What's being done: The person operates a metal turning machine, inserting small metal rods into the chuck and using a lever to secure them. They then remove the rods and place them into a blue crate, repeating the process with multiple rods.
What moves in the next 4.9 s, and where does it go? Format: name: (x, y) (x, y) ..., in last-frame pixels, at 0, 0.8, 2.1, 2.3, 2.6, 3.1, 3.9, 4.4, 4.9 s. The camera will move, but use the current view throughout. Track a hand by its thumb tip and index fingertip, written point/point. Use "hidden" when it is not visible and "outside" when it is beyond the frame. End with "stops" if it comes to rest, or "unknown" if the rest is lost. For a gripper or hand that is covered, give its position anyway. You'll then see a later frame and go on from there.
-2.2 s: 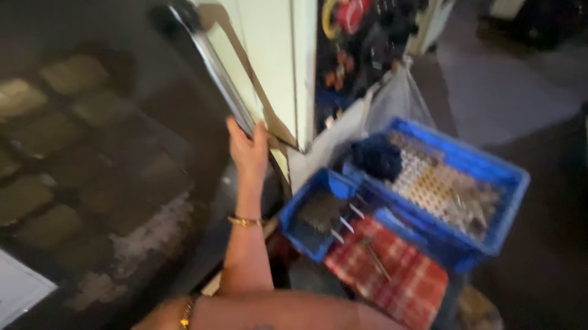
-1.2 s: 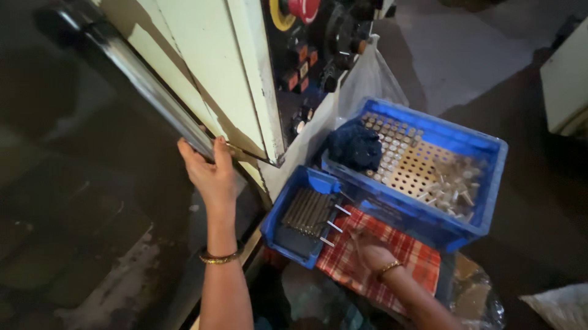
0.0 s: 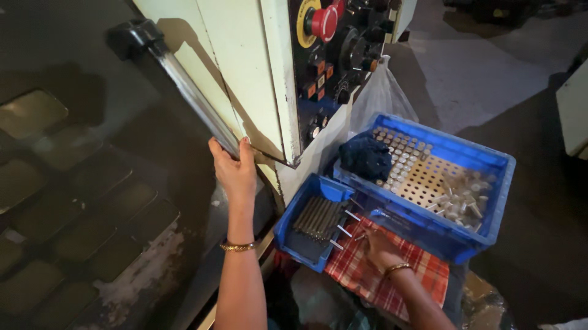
dark sliding machine door with steel handle: (101, 183) (122, 197) (121, 194) (117, 192) (107, 184) (94, 163) (99, 165) stops
dark metal rod with cross clamp: (367, 245) (378, 253) stops
right hand: (363, 240)/(360, 226) (361, 204)/(358, 198) (358, 207)/(357, 199) (348, 214)/(346, 206) (287, 286)/(282, 286) (255, 309)/(249, 306) (260, 310)/(253, 309) stops

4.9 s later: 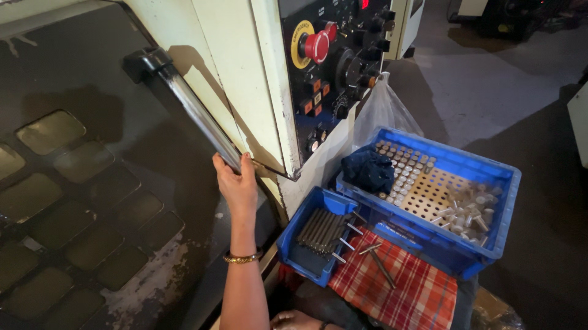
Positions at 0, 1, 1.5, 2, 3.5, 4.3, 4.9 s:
right hand: (264, 329)/(259, 327) (264, 328)/(258, 326) (266, 328)/(261, 326) (268, 328)/(261, 327) outside/(261, 329) outside/(277, 327) (283, 329)/outside

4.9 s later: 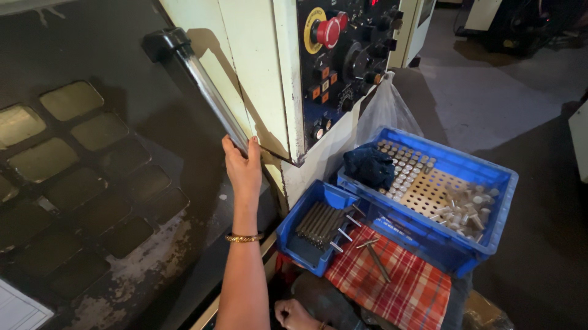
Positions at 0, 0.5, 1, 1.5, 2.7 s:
dark sliding machine door with steel handle: (116, 162) (115, 162) (117, 162) (117, 162) (124, 175)
right hand: (278, 319)/(276, 321) (279, 314)/(270, 298) (276, 284)/(281, 310) (268, 297)/(288, 315) (257, 315)/outside

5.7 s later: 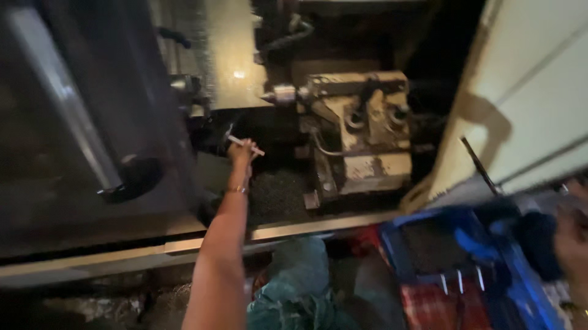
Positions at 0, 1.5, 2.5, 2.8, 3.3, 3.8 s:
dark metal rod with cross clamp: hidden outside (271, 144) (242, 106) (234, 101) (235, 100)
shiny machined metal rod: (245, 145) outside hidden hidden hidden hidden
left hand: (253, 126)/(253, 126) outside (294, 153)/(297, 149) (263, 102)/(263, 97) (254, 93)/(255, 89) (254, 90)/(255, 84)
right hand: (555, 212)/(568, 191) outside/(499, 328) (355, 256)/(365, 233) (339, 256)/(349, 235) (339, 256)/(346, 235) (334, 256)/(341, 234)

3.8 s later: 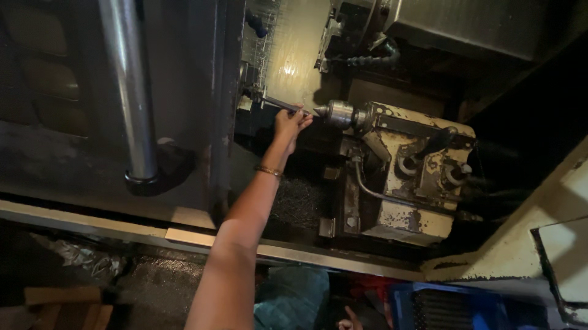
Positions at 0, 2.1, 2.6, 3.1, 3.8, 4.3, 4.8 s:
dark sliding machine door with steel handle: (106, 108) (106, 108) (106, 108) (106, 108) (106, 108) (156, 114) (169, 113)
left hand: (305, 100)/(307, 94) (298, 95)/(295, 87) (296, 93)/(294, 88) (296, 92)/(296, 87) (246, 162)/(256, 159) (130, 135)/(120, 125) (148, 134)/(148, 139)
right hand: (331, 297)/(345, 275) outside outside outside outside outside outside

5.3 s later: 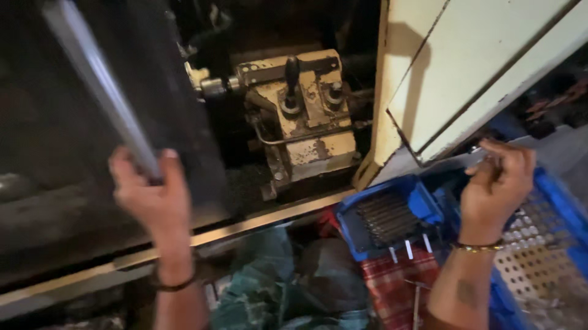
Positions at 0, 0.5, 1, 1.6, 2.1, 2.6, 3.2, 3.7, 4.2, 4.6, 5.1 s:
dark sliding machine door with steel handle: (92, 133) (181, 113) (254, 138) (269, 138) (237, 148) stops
shiny machined metal rod: (416, 304) (416, 304) (416, 304) (406, 300) (411, 287) (381, 291) (366, 275) (370, 275) (375, 266) (360, 264) (361, 263)
left hand: (166, 149)/(136, 143) (305, 144)/(275, 112) (355, 141)/(330, 105) (360, 139)/(342, 105) (342, 236)/(349, 222) (340, 282)/(344, 284) (350, 278)/(352, 297) (353, 279)/(350, 295) (351, 270)/(355, 279) (327, 233)/(340, 258) (330, 232)/(329, 258)
right hand: (495, 159)/(480, 150) (483, 170)/(478, 151) (456, 221)/(451, 201) (395, 299)/(398, 281) (398, 290)/(401, 281) (387, 279)/(396, 261) (376, 267)/(389, 254) (386, 265)/(398, 253) (383, 264)/(398, 254) (379, 264)/(394, 256) (378, 262)/(394, 254)

